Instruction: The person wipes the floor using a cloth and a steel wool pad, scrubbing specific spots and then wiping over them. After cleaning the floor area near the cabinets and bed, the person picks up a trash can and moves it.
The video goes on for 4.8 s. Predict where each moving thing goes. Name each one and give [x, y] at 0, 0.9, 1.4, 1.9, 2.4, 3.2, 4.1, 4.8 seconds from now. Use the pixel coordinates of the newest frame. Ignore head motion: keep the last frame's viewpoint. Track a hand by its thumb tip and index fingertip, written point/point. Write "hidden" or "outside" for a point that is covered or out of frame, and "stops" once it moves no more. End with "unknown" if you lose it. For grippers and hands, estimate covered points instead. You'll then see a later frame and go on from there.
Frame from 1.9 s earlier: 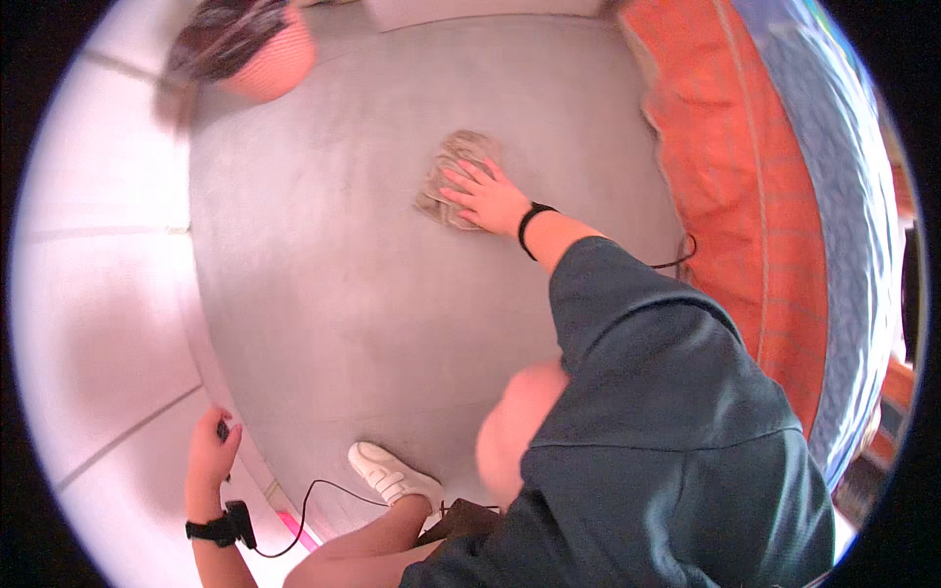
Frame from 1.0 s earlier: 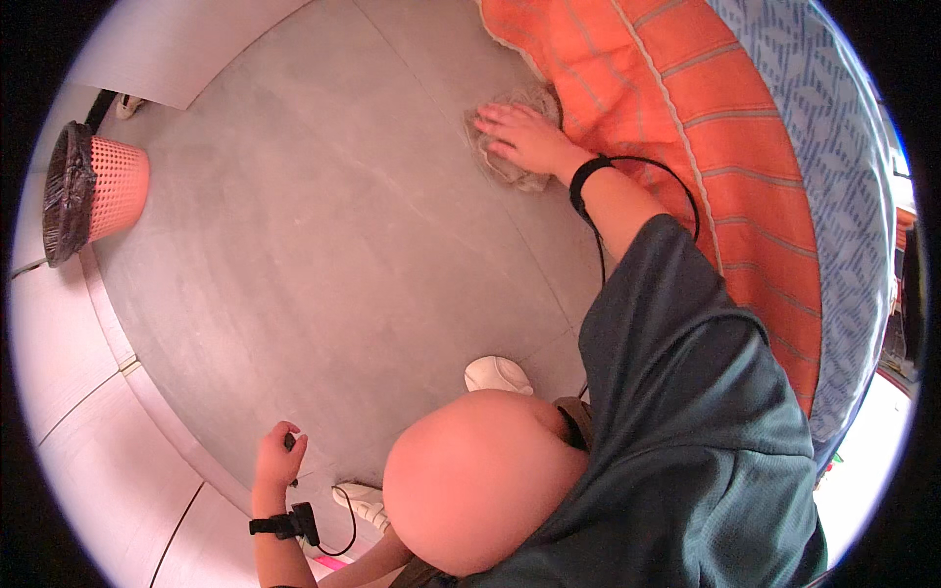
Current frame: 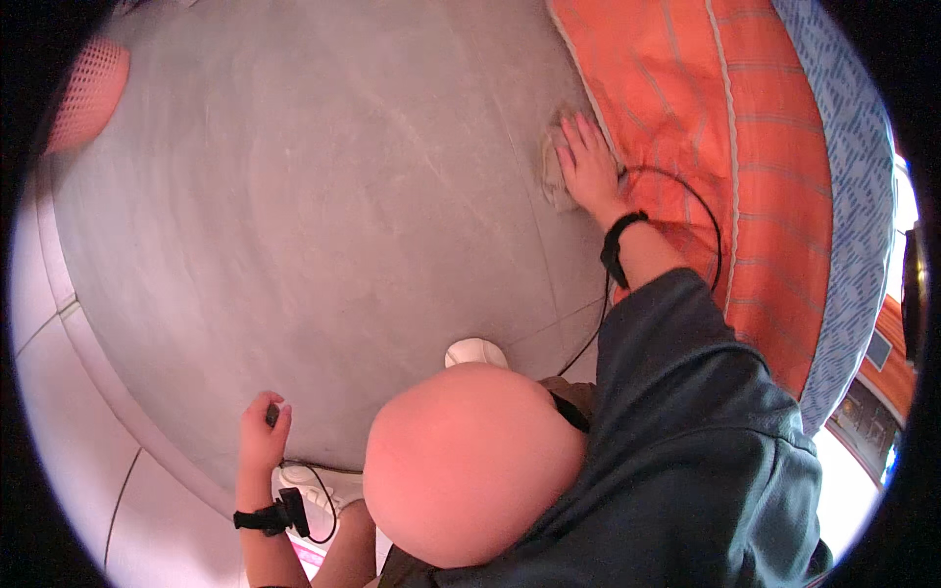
beige cleaning cloth: [566, 159] [568, 209] [578, 197] [455, 147] [282, 169] [126, 298] [168, 406] [181, 342]
steel wool pad: [272, 415] [289, 393] [300, 398] [321, 387] [305, 404] [274, 423] [244, 430] hidden
left hand: [283, 406]/[276, 400] [304, 384]/[298, 378] [314, 389]/[309, 383] [332, 381]/[327, 375] [307, 395]/[304, 391] [265, 412]/[265, 411] [242, 427]/[239, 426] [276, 463]/[268, 458]
right hand: [568, 159]/[575, 131] [589, 201]/[591, 165] [577, 205]/[590, 167] [421, 162]/[434, 133] [248, 147]/[277, 106] [118, 315]/[105, 286] [178, 421]/[161, 411] [213, 341]/[192, 350]

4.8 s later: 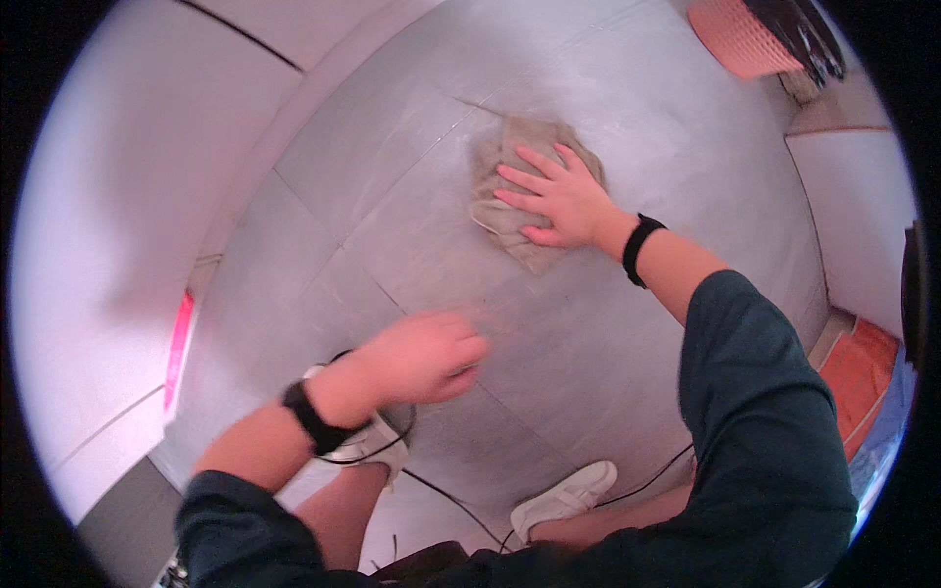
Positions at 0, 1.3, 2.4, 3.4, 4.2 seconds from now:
beige cleaning cloth: [535, 188] [551, 223] [548, 329] [288, 208] [241, 184]
steel wool pad: hidden [296, 232] [192, 181] [254, 222] [348, 300]
left hand: [428, 383]/[425, 369] [306, 239]/[305, 230] [198, 190]/[196, 184] [240, 193]/[274, 195] [249, 215]/[267, 198]
right hand: [537, 234]/[512, 200] [531, 261]/[520, 218] [538, 295]/[568, 325] [245, 225]/[276, 212] [339, 307]/[367, 283]

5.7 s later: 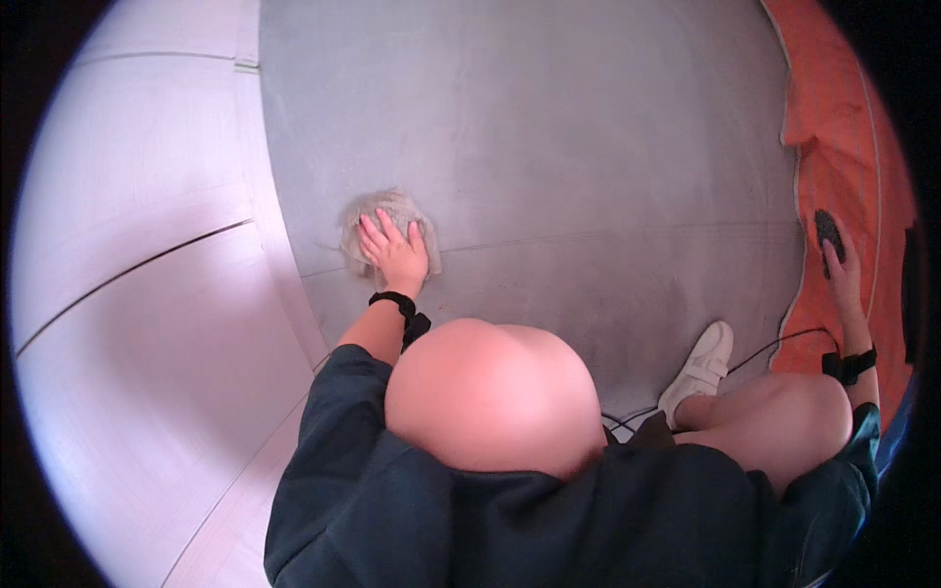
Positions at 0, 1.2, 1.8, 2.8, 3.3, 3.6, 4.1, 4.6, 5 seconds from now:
beige cleaning cloth: [388, 235] [645, 155] [705, 165] [779, 230] [776, 239] [777, 233] [787, 231] [787, 230] [753, 226]
steel wool pad: [828, 238] [549, 223] [302, 342] [577, 170] [665, 125] [760, 139] [788, 173] [787, 138] [695, 102]
left hand: [416, 226]/[379, 209] [553, 201]/[545, 202] [307, 318]/[290, 305] unknown
right hand: [825, 244]/[829, 220] [611, 232]/[598, 186] [671, 190]/[663, 154] [762, 243]/[771, 214] [754, 248]/[772, 232] [752, 244]/[769, 226] [757, 250]/[773, 229] [756, 252]/[772, 229] [735, 279]/[725, 247]

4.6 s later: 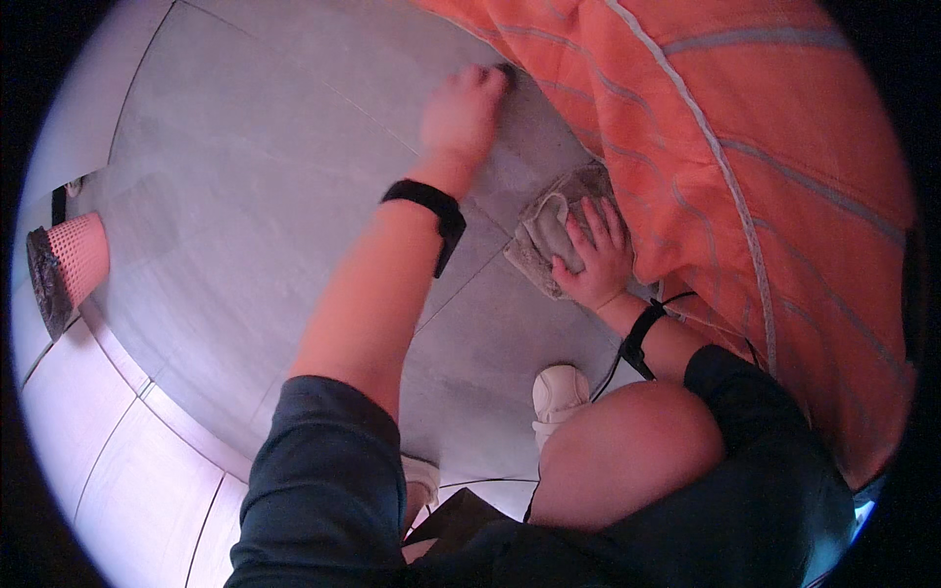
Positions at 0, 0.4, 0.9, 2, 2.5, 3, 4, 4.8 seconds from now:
beige cleaning cloth: [563, 231] [500, 278] [442, 253] [514, 206] [505, 240] [514, 209] [343, 298] [275, 419]
steel wool pad: [504, 75] [320, 238] [313, 318] hidden [314, 499] [299, 476] [317, 474] [316, 426]
left hand: [496, 110]/[502, 86] [332, 242]/[318, 224] [314, 325]/[300, 302] unknown
right hand: [559, 258]/[564, 216] [543, 314]/[497, 303] [465, 264]/[423, 245] [513, 190]/[530, 150] [576, 268]/[552, 225] [550, 218]/[522, 188] [339, 328]/[324, 299] [315, 440]/[323, 400]

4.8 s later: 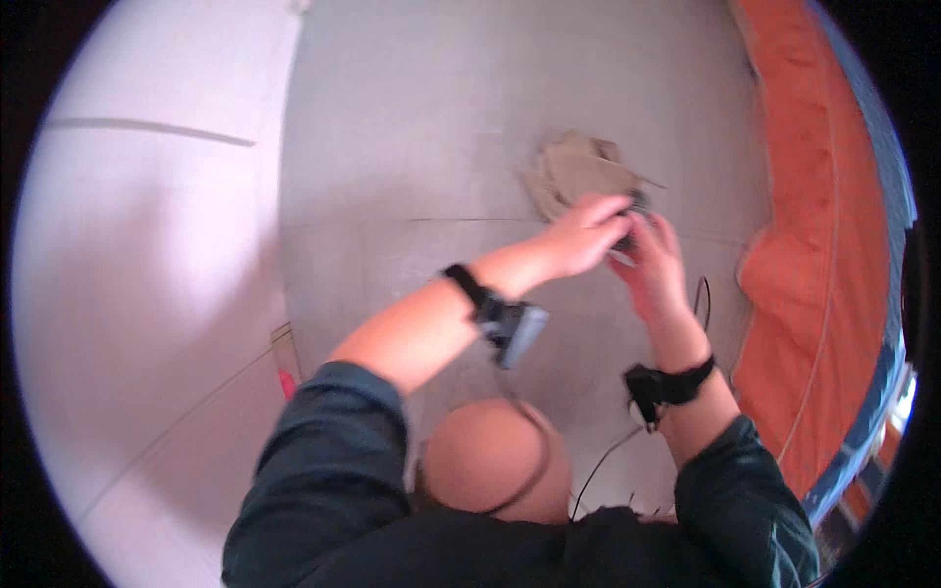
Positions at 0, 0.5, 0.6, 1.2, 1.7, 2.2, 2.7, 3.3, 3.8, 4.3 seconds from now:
beige cleaning cloth: [579, 173] [605, 187] [603, 189] [363, 198] [344, 202] [376, 213] [526, 158] [596, 209] [596, 209] [577, 207]
steel wool pad: [631, 223] [739, 273] [738, 273] [728, 268] [604, 285] [603, 297] [613, 305] [606, 293] [411, 289] [247, 496]
left hand: [647, 225]/[650, 211] [604, 222]/[618, 193] [598, 221]/[607, 194] [359, 212]/[342, 214] [380, 219]/[348, 195] [424, 201]/[380, 187] [583, 189]/[575, 150] [571, 227]/[583, 211] [370, 319]/[355, 291] [223, 507]/[211, 493]
right hand: [664, 228]/[668, 220] [749, 272]/[750, 259] [747, 271]/[746, 257] [717, 261]/[728, 236] [609, 283]/[616, 260] [603, 297]/[610, 276] [618, 305]/[628, 283] [595, 300]/[611, 271] [579, 269]/[573, 236] [558, 241]/[556, 200]

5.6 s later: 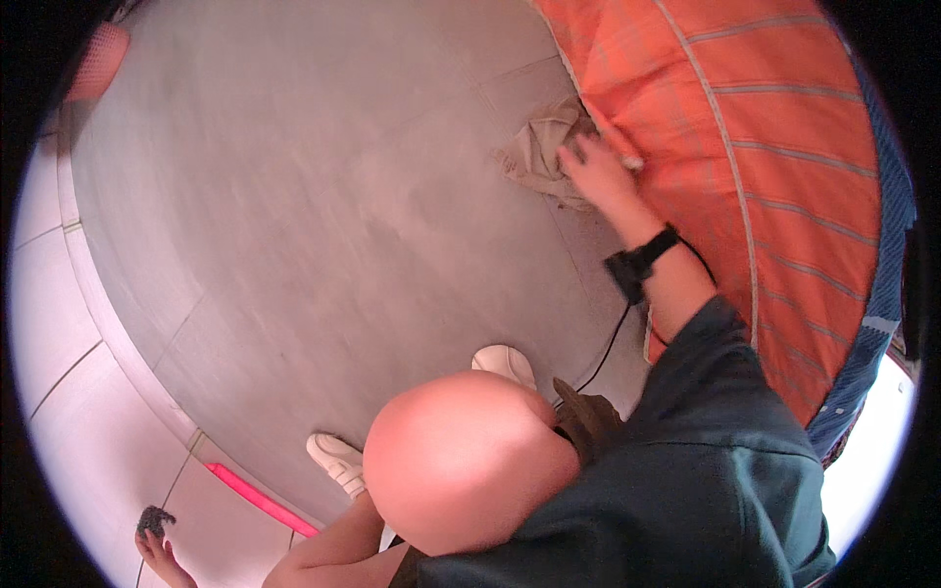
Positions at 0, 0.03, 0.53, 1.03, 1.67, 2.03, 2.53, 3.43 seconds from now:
beige cleaning cloth: [553, 153] [551, 152] [536, 168] [489, 190] [350, 248] [257, 277] [240, 330] [376, 341]
steel wool pad: [153, 522] [155, 527] [170, 562] [179, 519] [216, 511] [213, 511] [224, 502] hidden
left hand: [140, 533]/[133, 525] [141, 537]/[135, 530] [159, 565]/[152, 558] [175, 536]/[164, 525] [218, 521]/[204, 517] [222, 522]/[205, 517] [231, 511]/[212, 504] [206, 391]/[201, 383]
right hand: [572, 150]/[585, 133] [572, 151]/[579, 128] [541, 187]/[552, 150] [456, 201]/[485, 170] [315, 276]/[326, 241] [242, 311]/[235, 282] [239, 363]/[225, 346] [380, 378]/[354, 360]

